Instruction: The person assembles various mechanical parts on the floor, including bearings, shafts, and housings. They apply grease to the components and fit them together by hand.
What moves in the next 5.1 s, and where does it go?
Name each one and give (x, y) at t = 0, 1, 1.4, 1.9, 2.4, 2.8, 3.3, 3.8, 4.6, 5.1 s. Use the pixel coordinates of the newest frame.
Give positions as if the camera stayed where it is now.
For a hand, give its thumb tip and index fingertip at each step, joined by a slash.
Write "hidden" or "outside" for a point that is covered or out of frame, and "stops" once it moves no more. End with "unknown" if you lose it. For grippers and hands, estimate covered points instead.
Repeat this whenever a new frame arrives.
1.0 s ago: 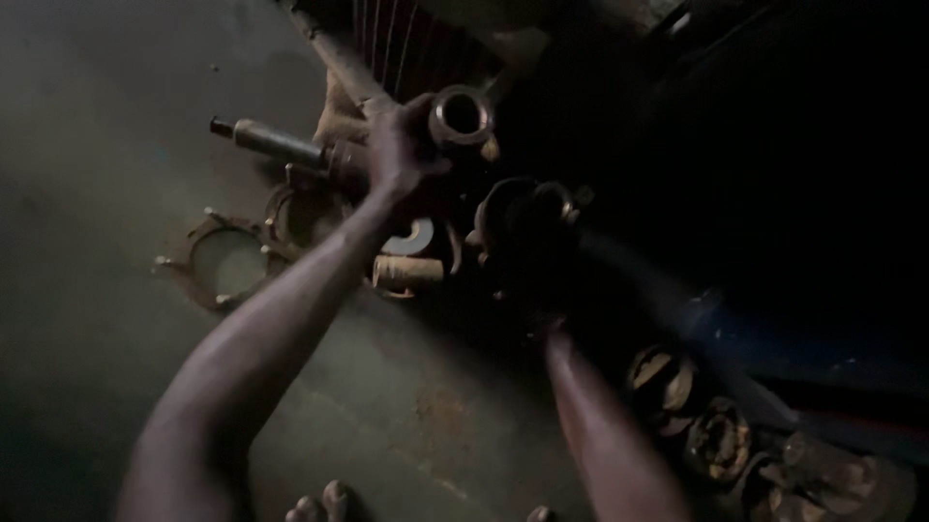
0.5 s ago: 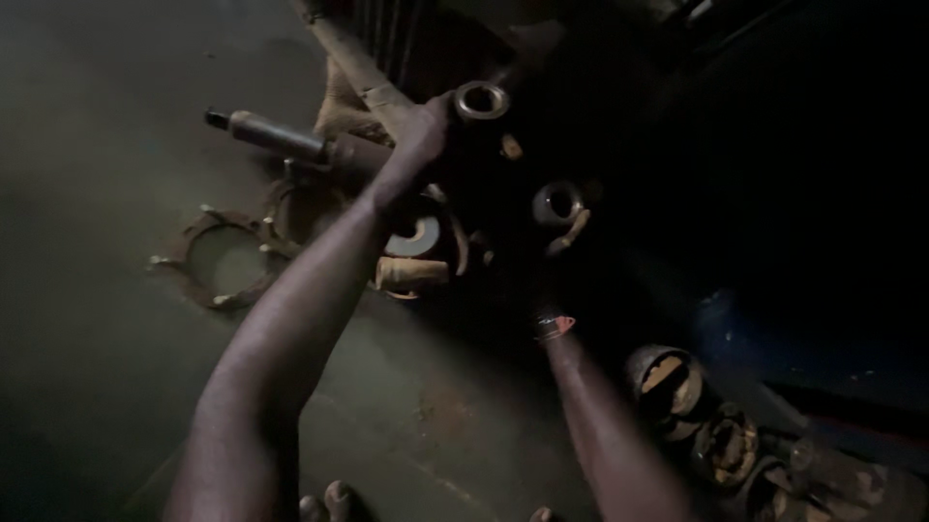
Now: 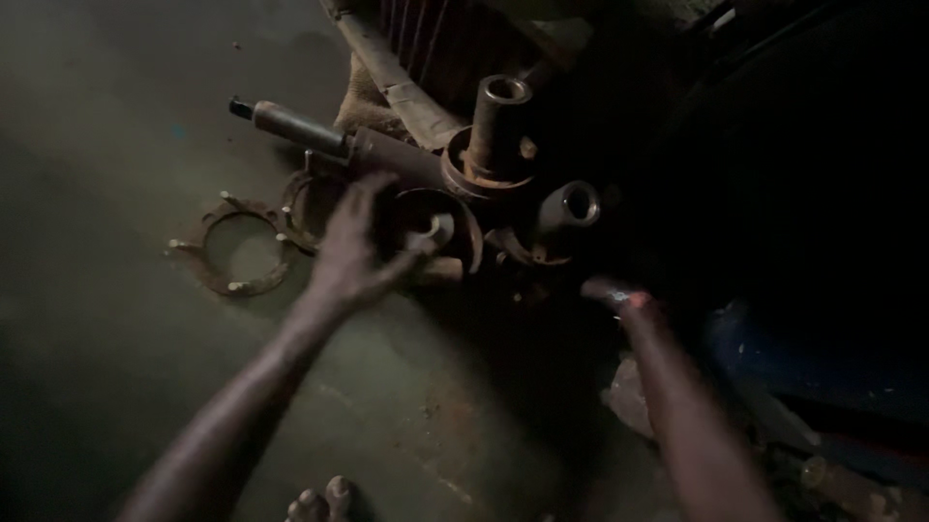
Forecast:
long steel spindle shaft with cupped stub axle: (399, 162) (487, 212) (544, 227) (552, 232) (556, 222) (552, 219) (552, 212) (545, 209) (549, 211) (552, 212)
round rusty housing holding bushing and washer: (433, 239) (511, 277) (573, 296) (571, 308) (563, 290) (563, 288) stops
rusty studded ring: (322, 207) (322, 207) (322, 207) (322, 207) (322, 207) (322, 207) (322, 207) (325, 211) (403, 198) hidden
left hand: (423, 240)/(385, 166) (511, 287)/(483, 232) (580, 307)/(558, 256) (560, 355)/(549, 269) (528, 303)/(557, 231) (524, 319)/(517, 251) (526, 305)/(523, 238) (321, 222)/(289, 190) (441, 221)/(439, 159) (246, 285)/(202, 241)
right hand: (581, 213)/(628, 193) (651, 291)/(660, 269) (666, 298)/(670, 278) (647, 313)/(667, 285) (638, 290)/(683, 272) (634, 344)/(672, 289) (639, 329)/(676, 279) (618, 345)/(674, 278) (640, 336)/(684, 280) (622, 346)/(671, 286)

